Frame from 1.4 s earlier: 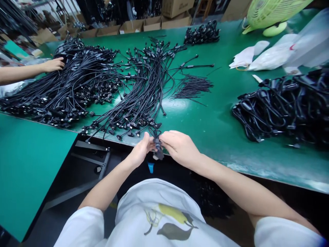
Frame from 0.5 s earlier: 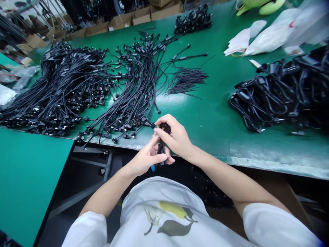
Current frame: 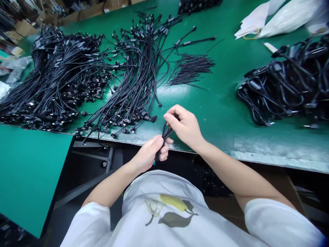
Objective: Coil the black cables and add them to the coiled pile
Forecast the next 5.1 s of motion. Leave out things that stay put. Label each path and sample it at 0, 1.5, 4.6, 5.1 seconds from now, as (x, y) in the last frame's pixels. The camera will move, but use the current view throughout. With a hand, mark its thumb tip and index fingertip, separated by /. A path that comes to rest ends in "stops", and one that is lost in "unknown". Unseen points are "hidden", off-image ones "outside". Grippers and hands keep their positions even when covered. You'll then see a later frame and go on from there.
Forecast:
black cable: (166, 134) (165, 153) hidden hidden
black cable: hidden hidden (120, 110) (185, 103)
left hand: (164, 136)/(171, 142) (177, 164)/(175, 156) (65, 156)/(77, 154) (96, 151)/(90, 156)
right hand: (163, 114)/(167, 119) (165, 156)/(174, 150) unknown

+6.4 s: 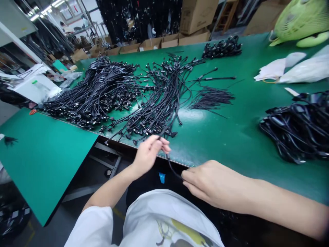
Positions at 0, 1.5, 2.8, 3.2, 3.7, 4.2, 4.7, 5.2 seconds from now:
black cable: (170, 165) (169, 132) (178, 157) (186, 159) (180, 147) (172, 145) (184, 146) (183, 133)
left hand: (160, 139)/(165, 143) (151, 135)/(158, 144) (181, 149)/(187, 166) (187, 153)/(200, 166) (179, 142)/(185, 153) (176, 154)/(177, 141) (154, 158)/(157, 158) (150, 160)/(154, 163)
right hand: (188, 174)/(196, 182) (170, 148)/(171, 151) (173, 141)/(171, 137) (184, 141)/(182, 139) (179, 137)/(174, 129) (177, 152)/(175, 152) (206, 146)/(202, 147) (230, 166)/(227, 160)

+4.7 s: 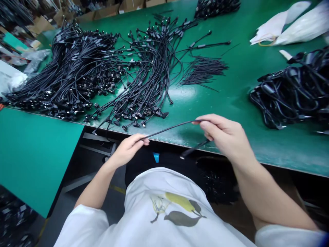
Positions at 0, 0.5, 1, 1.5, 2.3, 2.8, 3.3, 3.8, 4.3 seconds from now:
black cable: (175, 126) (174, 112) (180, 120) (169, 146) (142, 131) (168, 147) (165, 135) (168, 147) (168, 145)
left hand: (145, 142)/(148, 142) (141, 145)/(146, 147) (128, 150)/(132, 155) (143, 154)/(148, 165) (110, 147)/(121, 142) (166, 154)/(168, 160) (154, 133)/(162, 148) (168, 155)/(168, 163) (165, 142)/(168, 153)
right hand: (197, 123)/(193, 125) (220, 139)/(218, 133) unknown

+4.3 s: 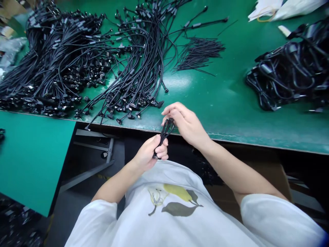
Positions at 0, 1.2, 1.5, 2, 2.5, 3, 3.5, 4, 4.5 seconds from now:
black cable: (164, 134) (171, 126) (169, 123) (171, 121) (156, 112) (163, 110) (162, 130) (160, 108) (153, 129)
black twist tie: hidden hidden hidden (214, 58) (209, 67) (165, 116) hidden hidden hidden
left hand: (161, 132)/(165, 143) (171, 127)/(167, 135) (170, 123)/(167, 132) (168, 121)/(167, 130) (157, 111)/(159, 120) (163, 112)/(167, 108) (168, 125)/(174, 123) (158, 109)/(166, 103) (141, 105)/(169, 115)
right hand: (174, 109)/(164, 115) (179, 125)/(175, 124) (176, 122)/(180, 126) (191, 94)/(188, 98) (212, 72)/(212, 74) (167, 119)/(165, 121) (168, 133)/(166, 129) (163, 114)/(165, 119) (161, 123)/(168, 130)

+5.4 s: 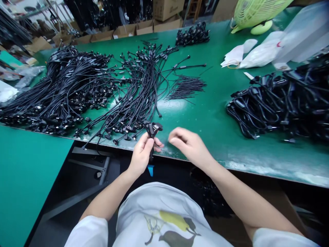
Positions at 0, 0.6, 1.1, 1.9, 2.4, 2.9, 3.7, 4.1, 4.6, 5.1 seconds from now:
black cable: (152, 139) (164, 141) (170, 137) outside hidden hidden hidden hidden hidden hidden
black cable: hidden hidden hidden hidden hidden (111, 130) (99, 114) (123, 146) (111, 142) (141, 155)
left hand: (156, 139)/(160, 134) (164, 140)/(168, 140) (166, 140)/(167, 151) (161, 149)/(165, 147) (96, 130)/(94, 123) (107, 156)/(109, 155) (71, 175)/(80, 172) (117, 171)/(125, 162) (79, 156)/(89, 149) (140, 167)/(149, 163)
right hand: (164, 139)/(169, 143) (173, 134)/(161, 133) (180, 130)/(174, 127) outside/(325, 76) unknown

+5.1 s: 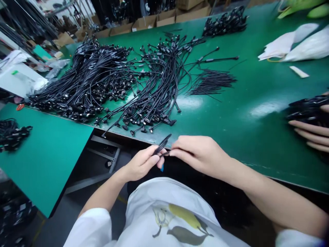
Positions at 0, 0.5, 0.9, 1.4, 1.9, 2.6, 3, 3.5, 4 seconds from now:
black cable: (162, 146) (164, 141) (165, 141) (166, 142) (170, 147) (161, 138) (161, 139) (184, 145) (187, 147)
left hand: (161, 157)/(169, 155) (155, 137)/(162, 145) (148, 131)/(157, 134) (161, 144)/(166, 150) (178, 164)/(177, 164) (164, 135)/(167, 140) (157, 128)/(164, 133) (185, 149)/(186, 160) (188, 148)/(187, 156)
right hand: (172, 151)/(170, 154) (170, 129)/(168, 136) (182, 124)/(177, 137) (177, 122)/(166, 131) (169, 128)/(167, 135) (181, 127)/(177, 123) (163, 146)/(160, 145) (176, 145)/(173, 140) (183, 137)/(188, 140)

